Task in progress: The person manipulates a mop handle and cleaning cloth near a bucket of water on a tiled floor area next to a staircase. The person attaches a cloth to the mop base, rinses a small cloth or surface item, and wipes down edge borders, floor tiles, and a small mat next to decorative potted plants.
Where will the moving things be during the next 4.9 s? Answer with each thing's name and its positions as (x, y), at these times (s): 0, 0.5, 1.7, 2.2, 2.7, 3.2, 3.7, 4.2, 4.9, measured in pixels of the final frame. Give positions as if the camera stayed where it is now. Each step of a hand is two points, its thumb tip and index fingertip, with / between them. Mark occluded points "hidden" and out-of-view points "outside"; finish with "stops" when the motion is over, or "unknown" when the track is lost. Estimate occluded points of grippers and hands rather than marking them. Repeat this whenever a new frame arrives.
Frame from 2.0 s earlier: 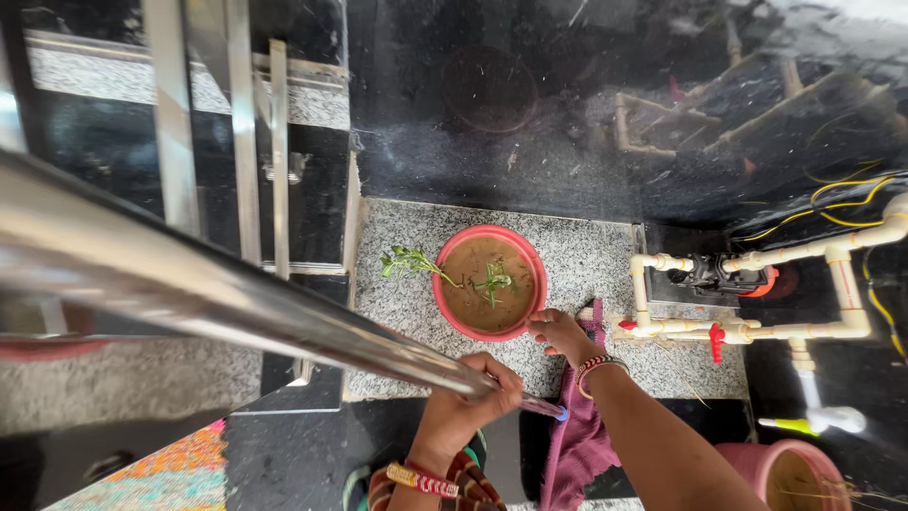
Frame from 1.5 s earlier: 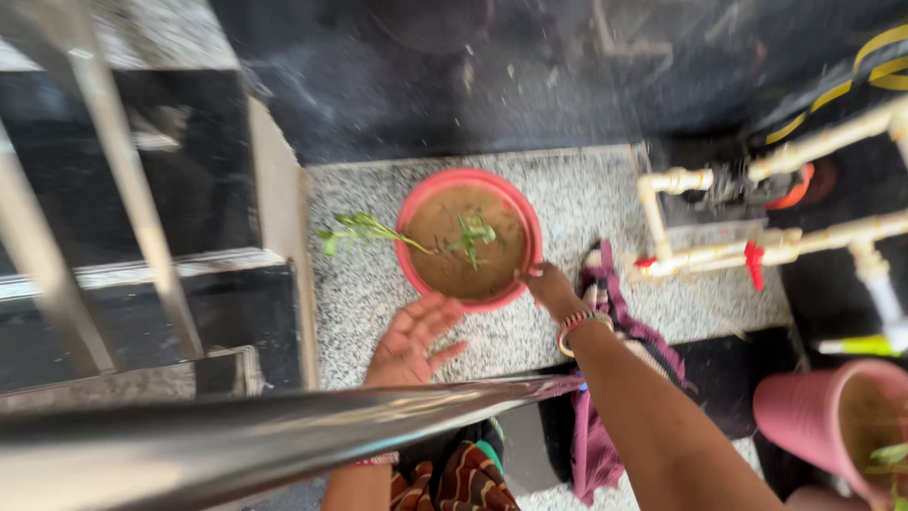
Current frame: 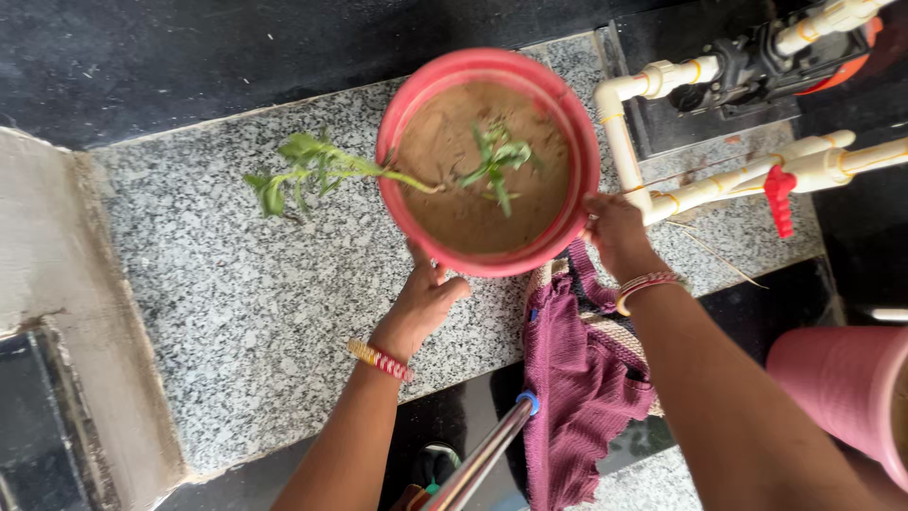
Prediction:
red plastic pot with small seedling: (487, 163) (659, 346) stops
steel-handled mop with purple cloth: (508, 426) (508, 426) outside hidden (291, 192) hidden hidden hidden hidden
left hand: (465, 285)/(422, 221) (461, 281)/(457, 238) unknown
right hand: (585, 197)/(579, 197) (592, 271)/(593, 260) outside unknown

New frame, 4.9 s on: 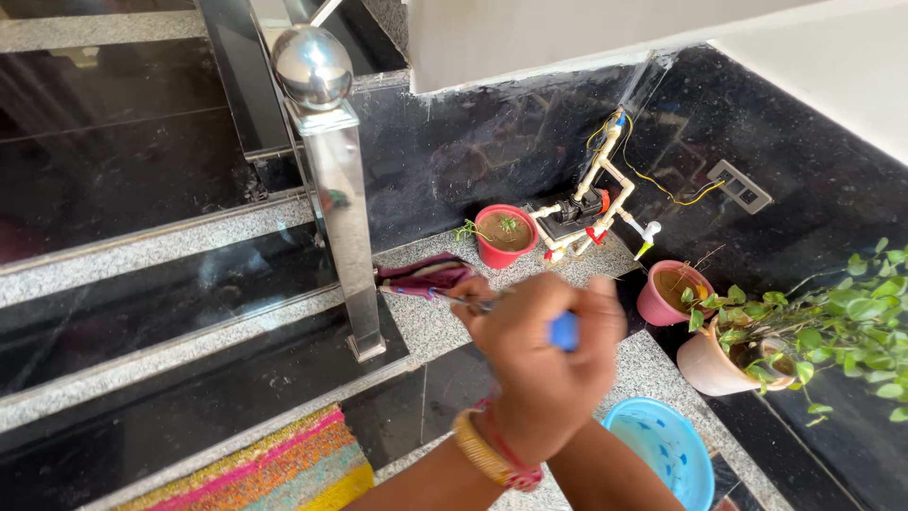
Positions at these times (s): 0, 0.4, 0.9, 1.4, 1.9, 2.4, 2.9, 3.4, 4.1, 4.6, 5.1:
steel-handled mop with purple cloth: (475, 304) (604, 331) (632, 358) (579, 305) (574, 288) (601, 327) (722, 437) (767, 469) (739, 427) (706, 394) (743, 403)
left hand: (608, 284)/(575, 336) (863, 376)/(795, 387) outside/(861, 453) (746, 367)/(717, 368) (750, 329)/(725, 330) (791, 361)/(765, 365) outside outside outside outside outside
right hand: (473, 311)/(478, 302) (627, 332)/(641, 317) (652, 370)/(666, 358) (600, 324)/(610, 320) (594, 299)/(606, 294) (615, 332)/(628, 326) (708, 393)/(732, 390) (760, 430)/(788, 427) (800, 401)/(818, 400) (812, 362)/(833, 362) (826, 379)/(849, 380)

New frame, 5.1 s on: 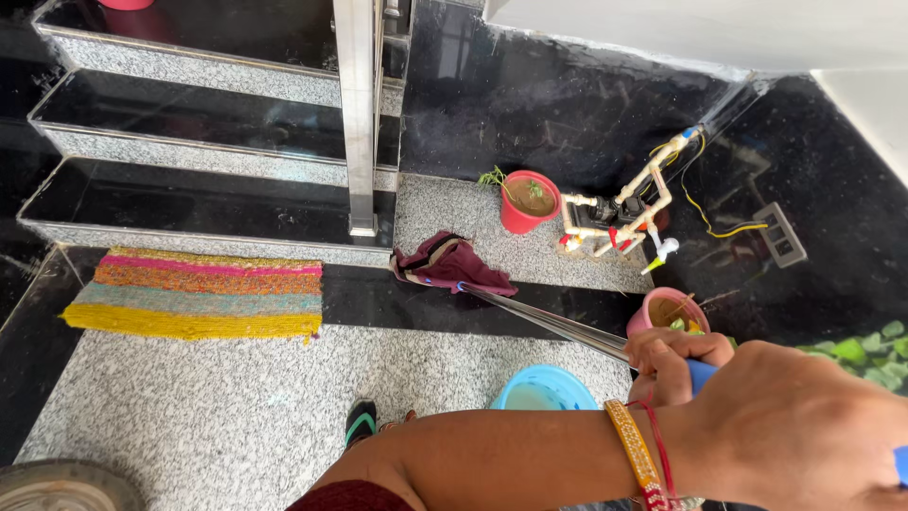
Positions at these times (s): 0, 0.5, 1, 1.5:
steel-handled mop with purple cloth: (567, 328) (551, 323) (500, 234) (500, 208)
left hand: outside/(855, 462) (797, 486)/(751, 469) (602, 304)/(587, 305) (601, 278)/(579, 275)
right hand: (657, 345)/(673, 350) (603, 350)/(619, 354) (514, 261)/(530, 261) (522, 245)/(528, 237)

